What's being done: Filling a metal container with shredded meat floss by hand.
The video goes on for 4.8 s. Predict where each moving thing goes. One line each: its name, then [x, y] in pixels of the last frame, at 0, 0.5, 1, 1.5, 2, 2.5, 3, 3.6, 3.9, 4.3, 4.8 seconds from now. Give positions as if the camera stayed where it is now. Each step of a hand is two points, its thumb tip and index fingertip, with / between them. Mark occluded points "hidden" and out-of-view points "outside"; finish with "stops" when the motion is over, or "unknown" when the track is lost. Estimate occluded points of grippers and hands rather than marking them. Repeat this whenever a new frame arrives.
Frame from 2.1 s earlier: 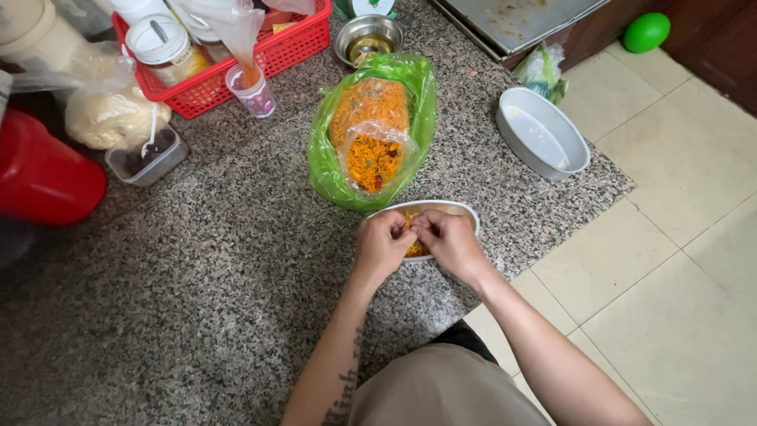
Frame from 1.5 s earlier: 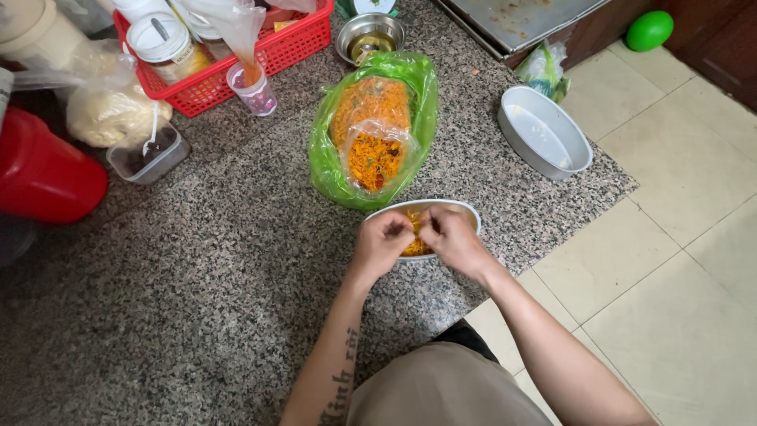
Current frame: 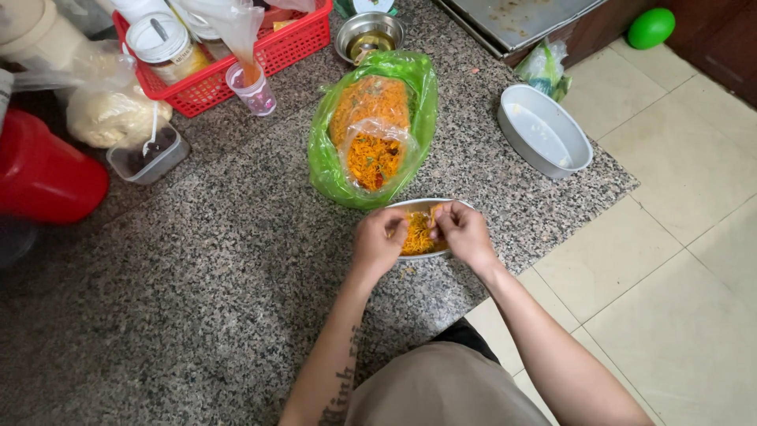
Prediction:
clump of orange shredded meat floss: [421, 225] [418, 223] [417, 225] [413, 222] [411, 228] [434, 226] [448, 223] [441, 215] [441, 212] [439, 209] [411, 210]
left hand: [407, 224]/[406, 219] [417, 228]/[414, 228] [412, 226]/[410, 223] [412, 230]/[410, 228] [396, 228]/[392, 227] [395, 278]/[391, 277] [406, 279]/[403, 275] [382, 181]/[388, 176] [389, 163]/[387, 148] [368, 151]/[366, 141] [407, 204]/[414, 203]
right hand: [439, 212]/[432, 219] [419, 224]/[420, 228] [426, 221]/[424, 224] [418, 233]/[421, 234] [430, 221]/[429, 226] [439, 222]/[426, 214] [466, 203]/[447, 201] [451, 198]/[437, 198] [455, 198]/[441, 198] [452, 195]/[439, 192] [419, 208]/[415, 201]

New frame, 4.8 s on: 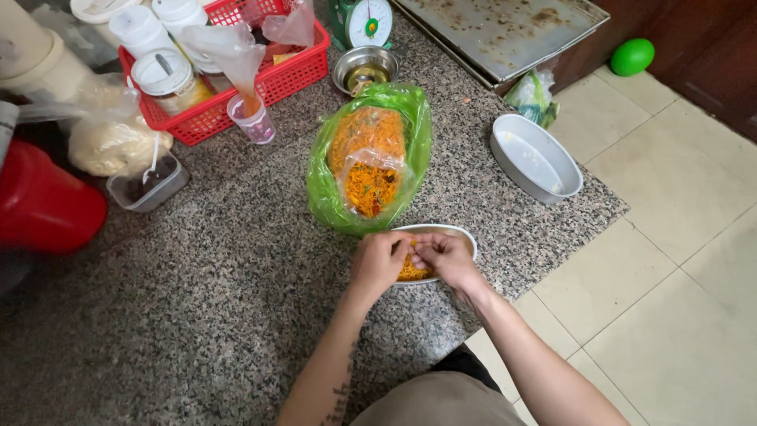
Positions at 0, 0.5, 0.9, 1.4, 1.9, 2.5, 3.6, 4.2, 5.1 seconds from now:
left hand: [406, 243]/[413, 242] [412, 248]/[414, 247] [406, 250]/[404, 247] [401, 248]/[404, 250] [412, 253]/[408, 256] [409, 251]/[406, 250] [414, 253]/[405, 257] [408, 245]/[409, 244] [406, 248]/[404, 250]
right hand: [418, 246]/[414, 239] [423, 249]/[419, 237] [431, 244]/[420, 245] [425, 253]/[422, 249] [425, 246]/[422, 246] [420, 252]/[417, 252] [429, 250]/[425, 245] [429, 252]/[424, 250] [424, 253]/[416, 257]

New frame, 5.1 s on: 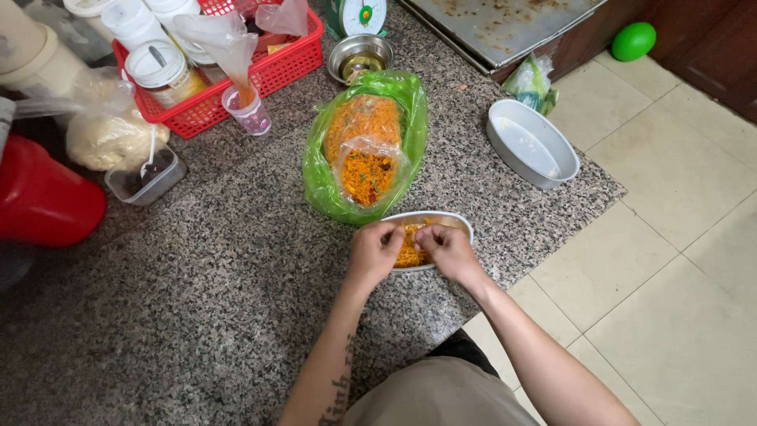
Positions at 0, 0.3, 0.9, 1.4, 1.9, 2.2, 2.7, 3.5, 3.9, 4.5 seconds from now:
right hand: [420, 239]/[413, 243] [419, 245]/[412, 243] [416, 245]/[417, 246] [413, 245]/[413, 243] [423, 238]/[420, 237] [425, 240]/[423, 240] [421, 241]/[424, 243] [425, 232]/[414, 228] [434, 226]/[423, 224] [418, 248]/[413, 245]

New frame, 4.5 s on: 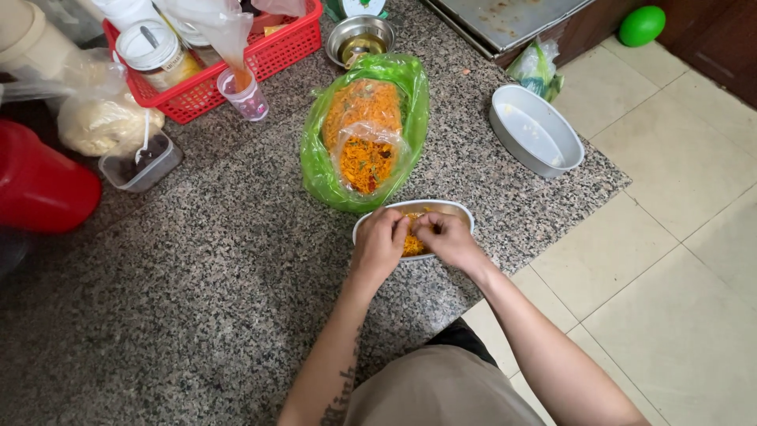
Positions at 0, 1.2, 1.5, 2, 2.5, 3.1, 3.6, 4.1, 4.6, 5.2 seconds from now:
left hand: [408, 220]/[402, 225] [407, 231]/[398, 230] [414, 227]/[415, 224] [402, 219]/[403, 220] [407, 224]/[406, 222] [411, 229]/[416, 221] [409, 223]/[408, 220] [415, 227]/[417, 226] [413, 228]/[414, 221] [368, 174]/[371, 164]
right hand: [418, 235]/[413, 233] [431, 219]/[420, 211] [424, 221]/[413, 213] [424, 219]/[420, 220] [419, 230]/[416, 231] [431, 218]/[420, 205] [427, 223]/[421, 217] [422, 221]/[417, 213] [434, 209]/[418, 209] [419, 218]/[414, 213]

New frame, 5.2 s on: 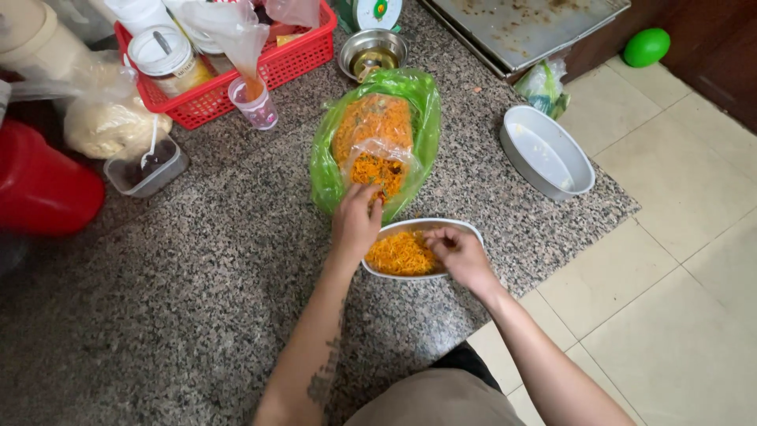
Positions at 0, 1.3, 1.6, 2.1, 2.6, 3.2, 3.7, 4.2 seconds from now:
clump of orange shredded meat floss: [416, 248] [422, 229] [429, 232] [424, 243] stops
left hand: [378, 199]/[381, 189] [413, 239]/[418, 238] [429, 242]/[425, 232] [408, 240]/[408, 234] [406, 243]/[410, 238] [414, 249]/[410, 251] stops
right hand: [428, 246]/[423, 241] [427, 231]/[417, 210] [432, 240]/[431, 225] [441, 241]/[431, 227] [427, 245]/[421, 240] [422, 253]/[419, 255] [435, 240]/[432, 245] [419, 252]/[417, 252]

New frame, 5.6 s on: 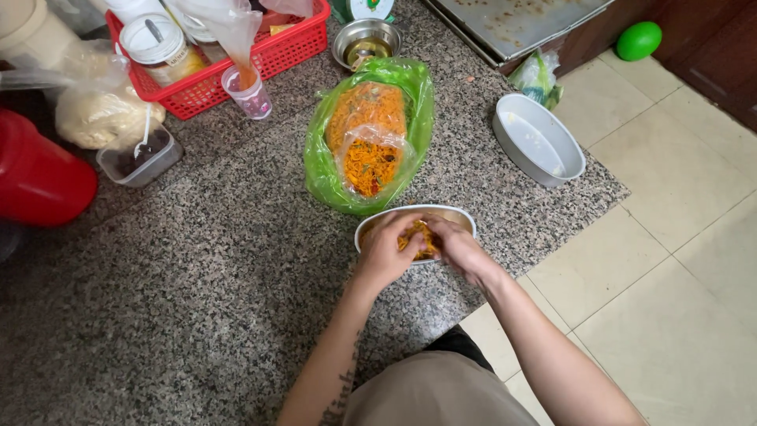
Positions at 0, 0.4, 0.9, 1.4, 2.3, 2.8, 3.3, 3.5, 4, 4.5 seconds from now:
left hand: [421, 237]/[421, 220] [419, 227]/[419, 229] [403, 221]/[404, 226] [414, 229]/[411, 231] [413, 234]/[413, 232] [404, 235]/[402, 228] [407, 232]/[404, 228] [414, 234]/[412, 227] [415, 230]/[413, 230] [413, 228]/[410, 227]

